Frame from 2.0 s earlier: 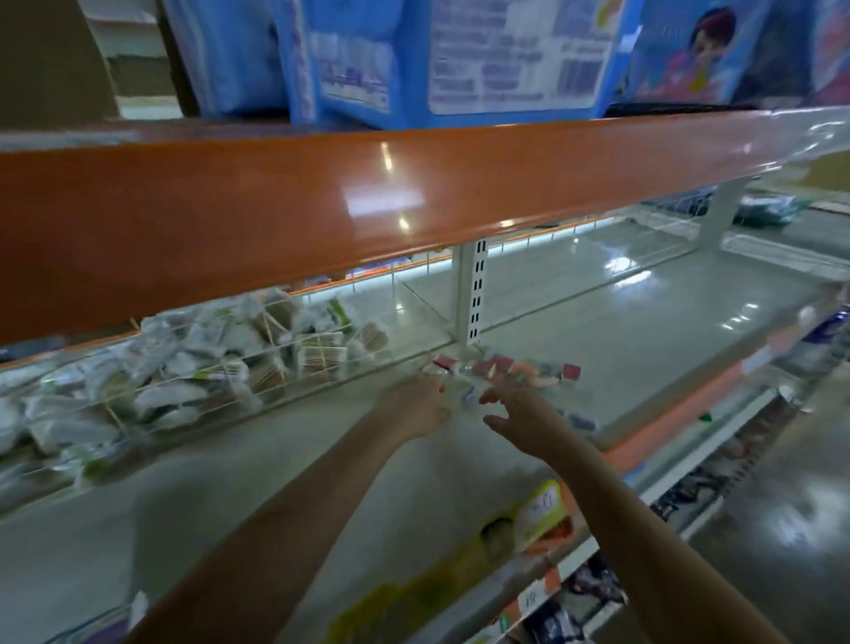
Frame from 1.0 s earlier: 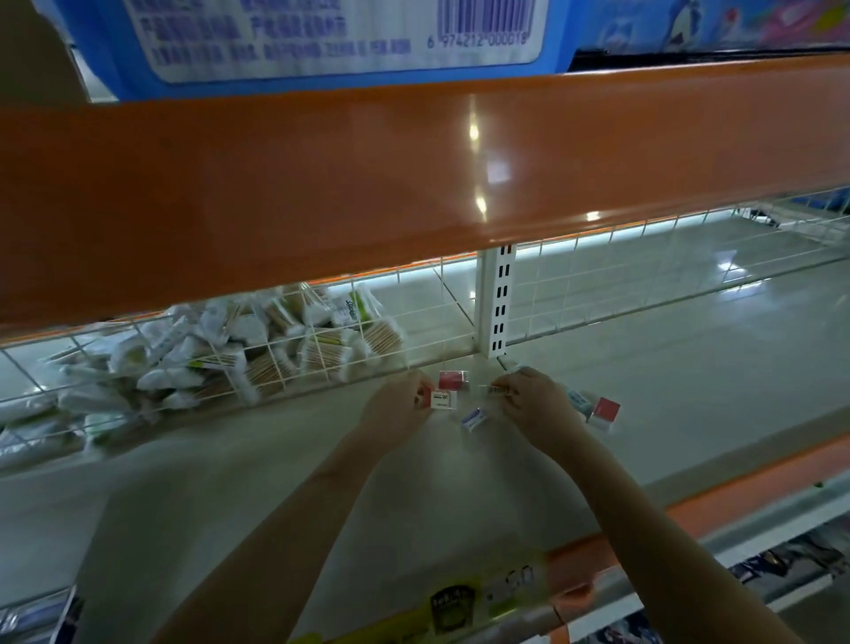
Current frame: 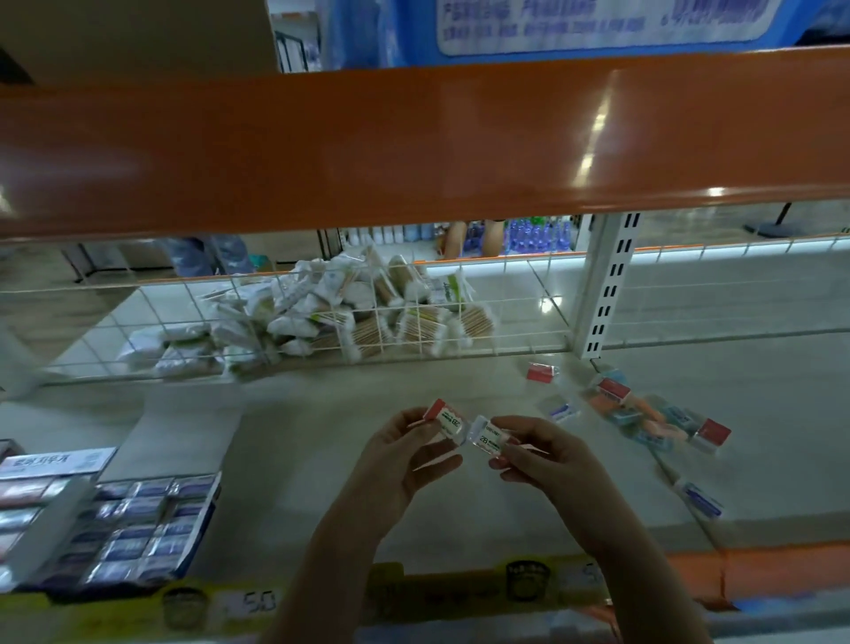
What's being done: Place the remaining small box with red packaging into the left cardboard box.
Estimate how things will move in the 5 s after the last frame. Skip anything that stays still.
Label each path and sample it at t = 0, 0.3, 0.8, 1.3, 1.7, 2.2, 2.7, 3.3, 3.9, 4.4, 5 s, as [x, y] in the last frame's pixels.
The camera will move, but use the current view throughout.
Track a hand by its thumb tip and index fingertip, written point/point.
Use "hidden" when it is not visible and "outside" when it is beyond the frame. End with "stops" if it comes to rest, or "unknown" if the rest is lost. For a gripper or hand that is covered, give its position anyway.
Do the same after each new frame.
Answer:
small red and white box: [445, 418] [426, 437] [414, 456] [204, 474] outside outside outside outside outside hidden hidden
small red and white box: [489, 437] [468, 440] [472, 440] [282, 452] outside outside outside outside outside hidden hidden
left hand: [439, 425]/[445, 415] [423, 430]/[437, 417] [424, 476]/[414, 432] [213, 488]/[212, 448] outside outside outside outside outside [94, 387]/[123, 367] [509, 471]/[518, 430]
right hand: [502, 448]/[489, 424] [473, 470]/[466, 426] [473, 462]/[471, 434] [301, 471]/[302, 445] [39, 495]/[36, 464] outside outside outside outside [94, 416]/[126, 384] [542, 495]/[561, 457]

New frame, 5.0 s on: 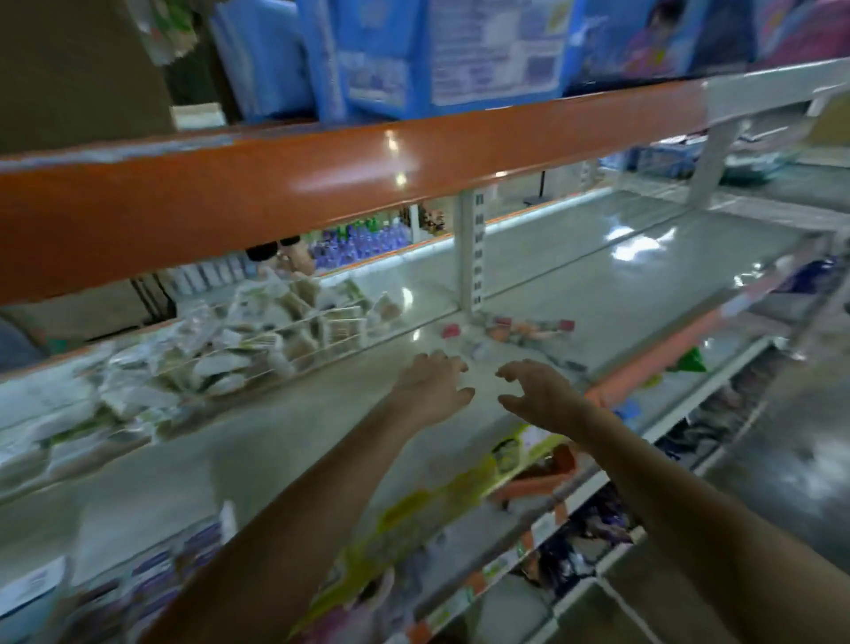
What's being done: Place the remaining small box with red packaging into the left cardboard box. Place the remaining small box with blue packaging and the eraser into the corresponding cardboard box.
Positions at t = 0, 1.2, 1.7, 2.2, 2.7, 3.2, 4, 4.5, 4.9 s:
small red and white box: [501, 321] [509, 317] [529, 316] [535, 321] [526, 337] [383, 493] outside outside outside
small red and white box: [564, 325] [571, 318] [576, 302] [565, 309] [554, 319] [414, 449] outside outside outside
left hand: [474, 386]/[465, 361] [495, 325]/[494, 320] [506, 318]/[511, 327] [510, 329]/[516, 333] [491, 351]/[501, 348] [329, 513]/[356, 509] outside outside outside
right hand: [498, 395]/[497, 369] [569, 330]/[555, 322] [567, 313]/[561, 307] [557, 317]/[554, 327] [536, 328]/[537, 338] [395, 441]/[400, 457] outside outside outside

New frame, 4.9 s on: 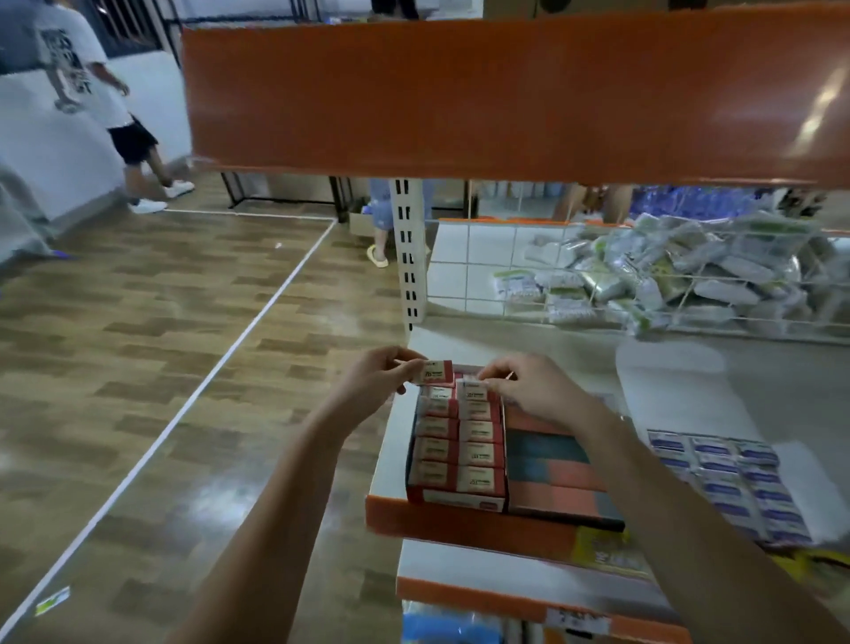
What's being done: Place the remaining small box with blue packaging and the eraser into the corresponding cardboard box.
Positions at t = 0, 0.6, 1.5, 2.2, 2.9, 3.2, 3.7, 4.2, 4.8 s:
left hand: [421, 360]/[427, 359] [434, 374]/[438, 375] [447, 370]/[449, 370] outside outside outside outside outside outside
right hand: [478, 378]/[473, 379] [486, 380]/[478, 378] [484, 378]/[475, 374] outside outside outside outside outside outside

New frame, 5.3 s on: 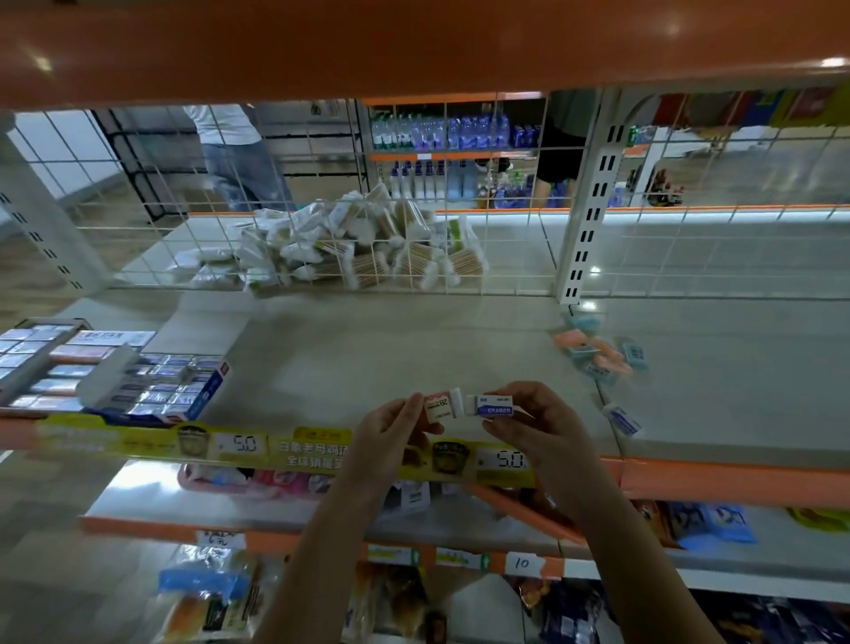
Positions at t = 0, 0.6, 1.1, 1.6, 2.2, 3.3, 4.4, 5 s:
small red and white box: [442, 405] [316, 427] [90, 442] [95, 401] [129, 361] [20, 326] [63, 324] hidden
small blue and white box: [494, 406] [354, 419] [134, 412] [137, 373] [180, 367] hidden hidden hidden
left hand: [418, 394]/[438, 407] [307, 426]/[313, 435] [78, 444]/[99, 438] [84, 403]/[91, 396] [118, 356]/[125, 351] [22, 323]/[17, 317] [57, 314]/[63, 314] [122, 303]/[135, 306]
right hand: [490, 424]/[494, 405] [369, 447]/[378, 415] [153, 431]/[153, 407] [169, 382]/[161, 366] [198, 378]/[202, 361] [60, 340]/[70, 333] [17, 351]/[32, 345] [86, 321]/[107, 311]

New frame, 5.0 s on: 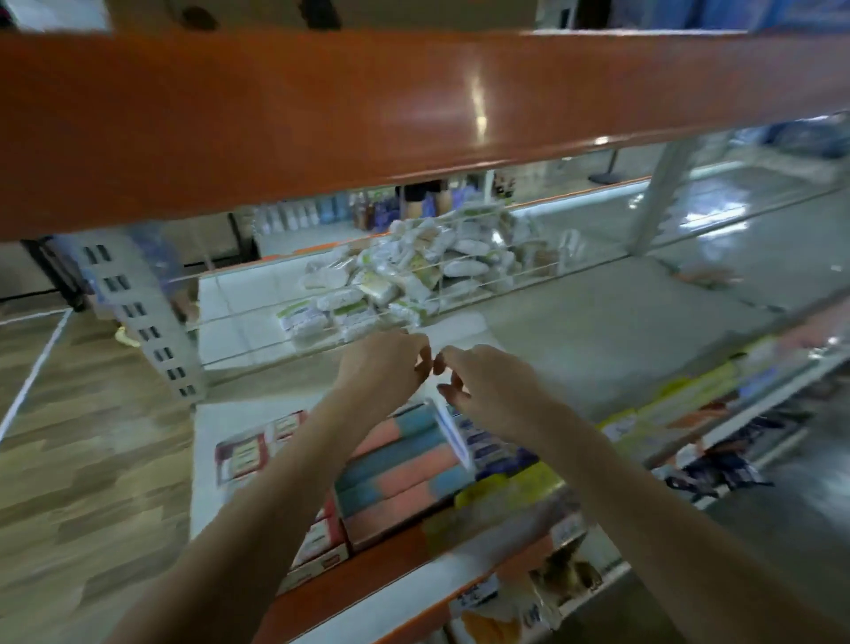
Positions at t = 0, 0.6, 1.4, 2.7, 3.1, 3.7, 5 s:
small blue and white box: [776, 309] [776, 309] [780, 304] [796, 285] [790, 300] [741, 438] [481, 425]
teal eraser: hidden hidden [719, 274] [772, 290] [773, 314] [778, 495] [435, 446]
left hand: [428, 352]/[428, 353] [745, 340]/[723, 322] [721, 283]/[713, 267] [746, 292]/[752, 291] [750, 323]/[746, 322] [741, 518]/[738, 503] [407, 455]/[407, 446]
right hand: [435, 379]/[437, 363] [764, 351]/[751, 334] [783, 302]/[781, 295] [800, 290]/[816, 271] [801, 304]/[813, 284] [766, 446]/[799, 427] [481, 434]/[476, 423]

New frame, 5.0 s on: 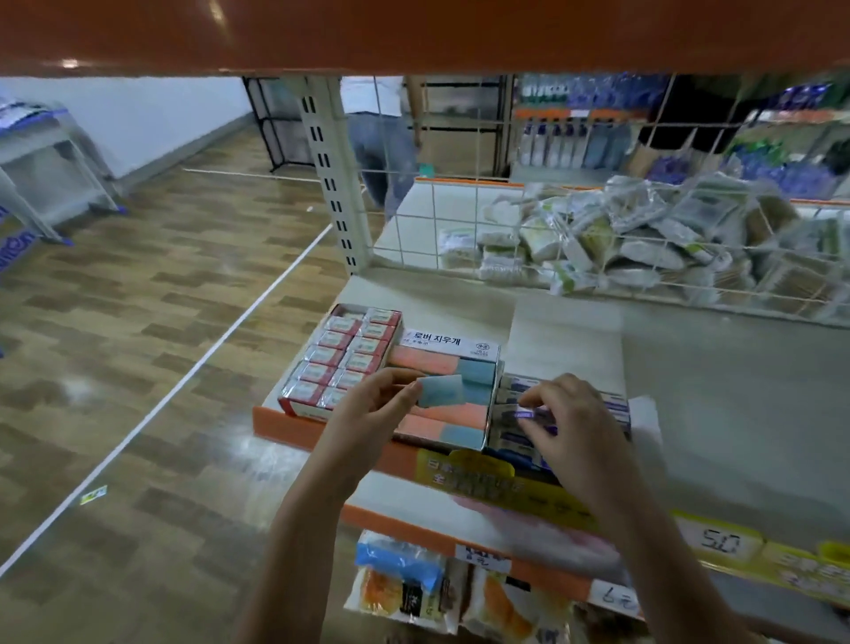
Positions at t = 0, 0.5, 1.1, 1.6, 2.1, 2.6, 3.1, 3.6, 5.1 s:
small blue and white box: [531, 414] [524, 417] [523, 398] [522, 392] hidden hidden hidden hidden hidden
teal eraser: [441, 390] [451, 379] [467, 387] [472, 389] [474, 389] [474, 389] hidden hidden hidden
left hand: [418, 383]/[429, 379] [435, 368]/[448, 364] [459, 370]/[462, 364] [466, 370]/[462, 365] [525, 322]/[531, 310] outside outside outside outside
right hand: [519, 420]/[522, 408] [521, 425]/[521, 408] [511, 393]/[511, 378] [512, 388]/[511, 374] [569, 362]/[573, 338] outside outside outside outside

